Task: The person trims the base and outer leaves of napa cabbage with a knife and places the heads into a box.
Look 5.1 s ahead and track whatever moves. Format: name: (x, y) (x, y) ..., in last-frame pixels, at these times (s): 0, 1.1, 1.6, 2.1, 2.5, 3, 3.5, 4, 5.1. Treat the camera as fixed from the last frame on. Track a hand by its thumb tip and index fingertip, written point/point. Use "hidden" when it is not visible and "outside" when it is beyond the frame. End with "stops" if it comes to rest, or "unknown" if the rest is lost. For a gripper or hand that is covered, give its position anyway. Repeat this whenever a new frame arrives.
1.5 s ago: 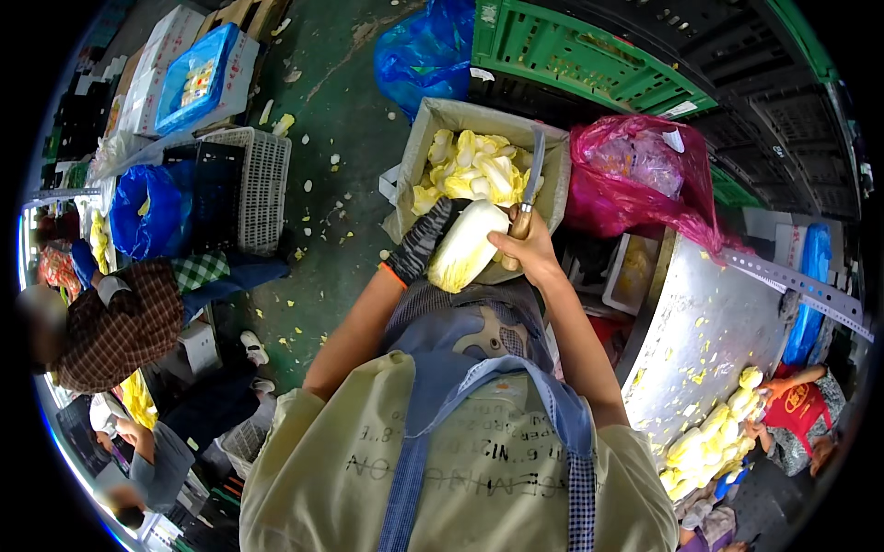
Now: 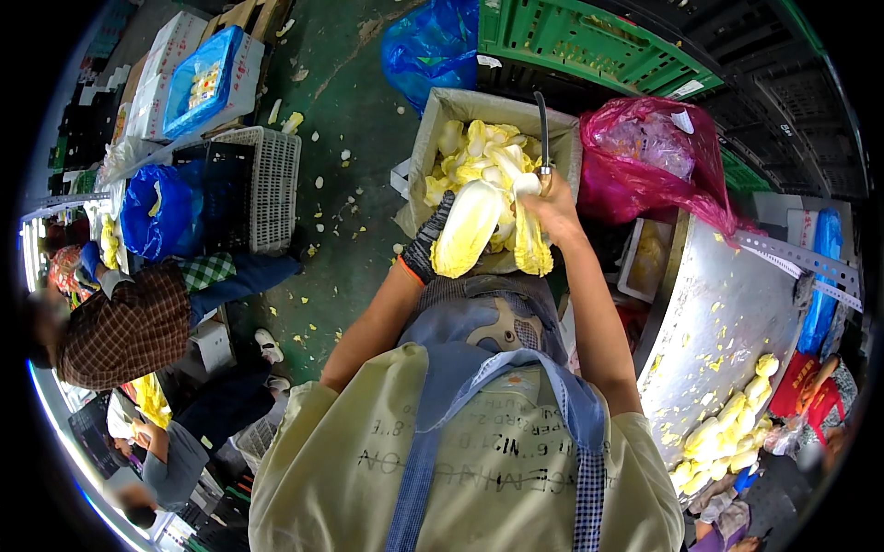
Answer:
curved knife with wooden handle: (546, 166) (529, 179) (520, 181) (517, 184) (528, 181) (550, 168) (512, 190) (530, 189) (521, 187)
napa cabbage head: (467, 229) (464, 220) (470, 217) (476, 220) (467, 219) (446, 222) (470, 223) (455, 231) (482, 225)
left hand: (457, 192)/(486, 192) (464, 209)/(468, 187) (465, 202)/(474, 185) (482, 215)/(473, 184) (458, 194)/(475, 185) (426, 201)/(463, 197) (472, 214)/(475, 190) (442, 206)/(466, 200) (481, 207)/(481, 187)
right hand: (519, 195)/(524, 176) (504, 212)/(509, 200) (491, 212)/(495, 193) (494, 225)/(498, 203) (500, 210)/(507, 193) (527, 197)/(542, 182) (487, 227)/(493, 209) (509, 221)/(514, 207) (501, 222)/(507, 206)

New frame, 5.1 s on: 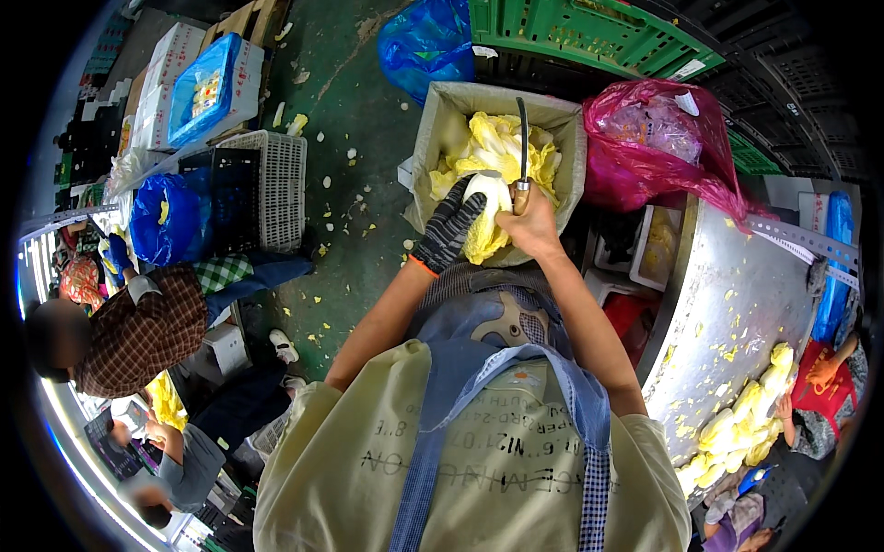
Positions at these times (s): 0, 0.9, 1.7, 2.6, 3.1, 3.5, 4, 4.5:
curved knife with wooden handle: (524, 177) (515, 184) (512, 182) (517, 186) (508, 192) (539, 183) (494, 218) (511, 208)
napa cabbage head: (485, 217) (468, 212) (482, 208) (464, 228) (471, 230) (465, 230) (464, 214) (467, 215)
left hand: (482, 199)/(482, 179) (453, 186)/(471, 180) (495, 210)/(486, 179) (461, 209)/(477, 196) (476, 216)/(484, 195) (452, 198)/(482, 194) (478, 226)/(468, 201) (477, 227)/(464, 201)
right hand: (504, 213)/(510, 196) (489, 219)/(492, 201) (494, 218)/(503, 195) (487, 222)/(497, 201) (488, 232)/(496, 212) (512, 212)/(519, 199) (494, 238)/(515, 223) (510, 221)/(526, 216)

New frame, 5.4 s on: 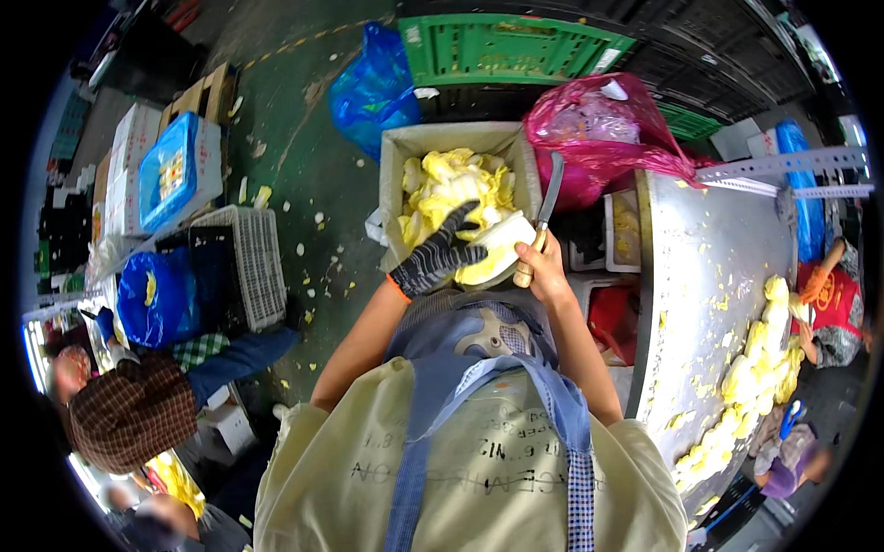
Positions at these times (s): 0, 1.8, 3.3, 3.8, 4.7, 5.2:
curved knife with wooden handle: (543, 222) (731, 385) (512, 248) (473, 242) (492, 199) (515, 194)
napa cabbage head: hidden (729, 372) (482, 236) (450, 244) (451, 243) (418, 232)
left hand: (485, 254)/(478, 206) (632, 335)/(640, 323) (502, 263)/(481, 219) (461, 263)/(451, 235) (455, 228)/(442, 205) (393, 209)/(402, 205)
right hand: (515, 243)/(519, 228) (720, 377)/(729, 390) (516, 266)/(529, 250) (485, 245)/(496, 241) (467, 235)/(477, 219) (480, 218)/(492, 205)

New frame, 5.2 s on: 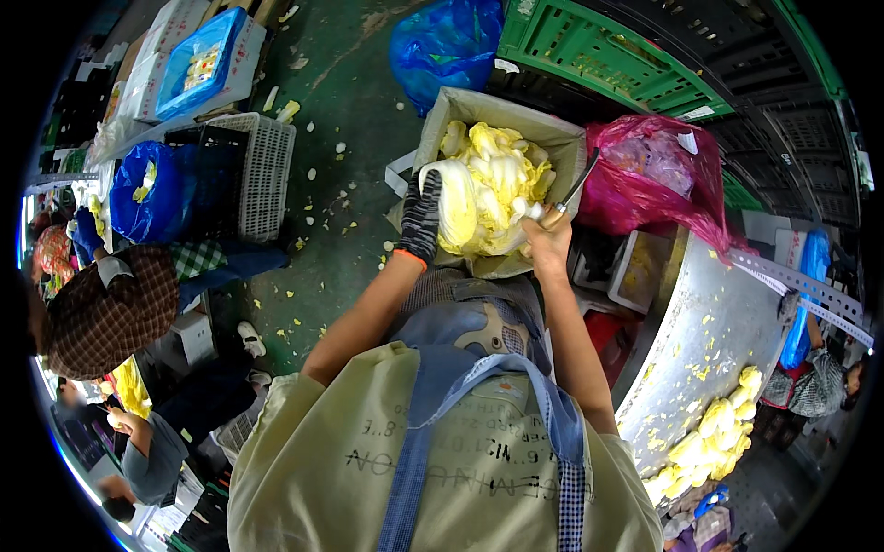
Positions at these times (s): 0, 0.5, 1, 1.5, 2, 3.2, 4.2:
curved knife with wooden handle: (564, 203) (522, 203) (536, 203) (558, 205) (514, 201) (523, 194) (535, 204)
napa cabbage head: (453, 207) (471, 235) (474, 233) (437, 198) (474, 229) (482, 234) (479, 239)
left hand: (436, 175)/(445, 172) (475, 219)/(478, 198) (474, 207)/(481, 196) (423, 175)/(435, 169) (488, 228)/(481, 192) (486, 227)/(483, 199) (486, 222)/(489, 200)
right hand: (521, 215)/(536, 205) (489, 235)/(501, 219) (502, 225)/(513, 212) (522, 220)/(540, 199) (482, 240)/(496, 214) (496, 229)/(509, 204) (498, 235)/(510, 211)

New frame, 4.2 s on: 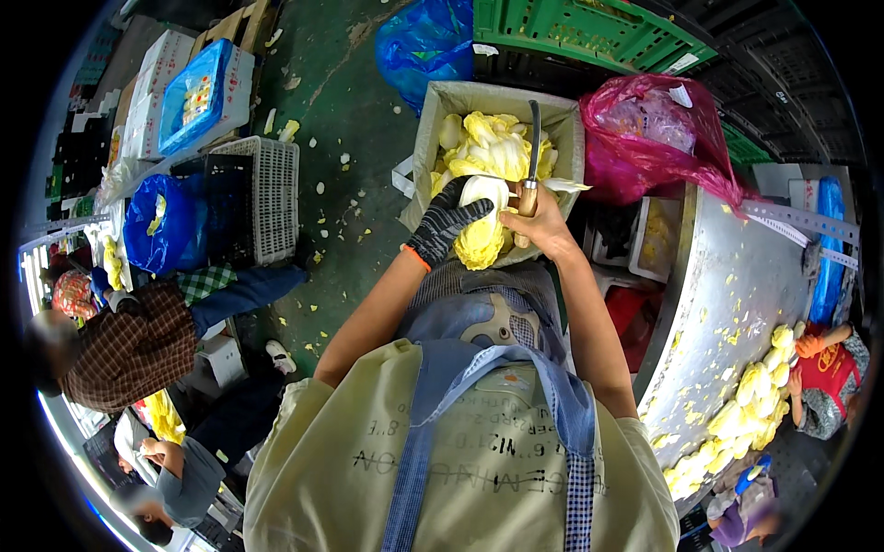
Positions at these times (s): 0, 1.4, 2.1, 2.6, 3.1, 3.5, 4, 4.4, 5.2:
curved knife with wooden handle: (532, 178) (533, 191) (574, 170) (519, 183) (532, 190) (528, 186) (511, 194) (514, 193) (548, 193)
napa cabbage head: (481, 221) (495, 215) (446, 192) (479, 210) (469, 228) (469, 215) stops
left hand: (484, 202)/(485, 181) (504, 205)/(505, 193) (426, 167)/(441, 167) (484, 200)/(483, 181) (470, 210)/(484, 197) (455, 189)/(474, 184) (483, 207)/(478, 180) (491, 216)/(487, 185) (474, 204)/(482, 189)
right hand: (499, 213)/(508, 188) (521, 209)/(519, 184) (534, 182)/(542, 166) (489, 214)/(496, 195) (513, 222)/(519, 208) (497, 206)/(509, 193) (484, 226)/(494, 212) (494, 229)/(502, 216) (519, 214)/(521, 206)

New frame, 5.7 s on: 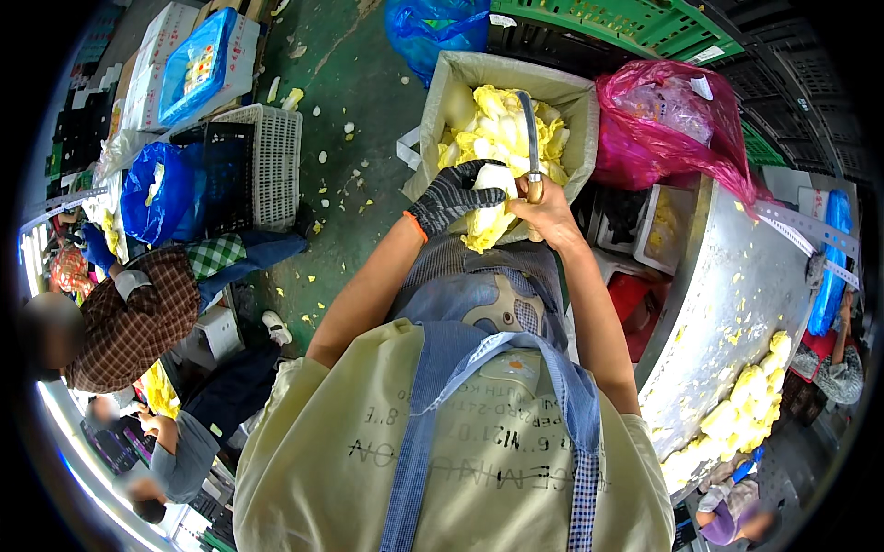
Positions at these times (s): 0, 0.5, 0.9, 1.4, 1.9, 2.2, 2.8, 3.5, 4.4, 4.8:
curved knife with wooden handle: (535, 172) (582, 168) (537, 168) (532, 172) (548, 170) (538, 169) (504, 199) (534, 179) (670, 459) (681, 456)
napa cabbage head: (489, 206) (447, 160) (463, 180) (482, 187) (478, 205) (471, 192) (481, 196) (502, 189) (677, 463) (683, 471)
left hand: (499, 196)/(503, 173) (426, 140)/(436, 137) (452, 149)/(473, 146) (496, 172)/(490, 153) (481, 174)/(502, 180) (488, 204)/(483, 170) (495, 217)/(488, 186) (487, 166)/(500, 157) (578, 196)/(583, 198) (592, 227)/(590, 221)
right hand: (509, 204)/(516, 190) (539, 176)/(552, 169) (503, 189)/(508, 177) (497, 199)/(515, 195) (526, 198)/(534, 191) (526, 187)/(540, 178) (503, 215)/(521, 205) (498, 204)/(514, 193) (681, 461)/(674, 459) (691, 453)/(681, 455)

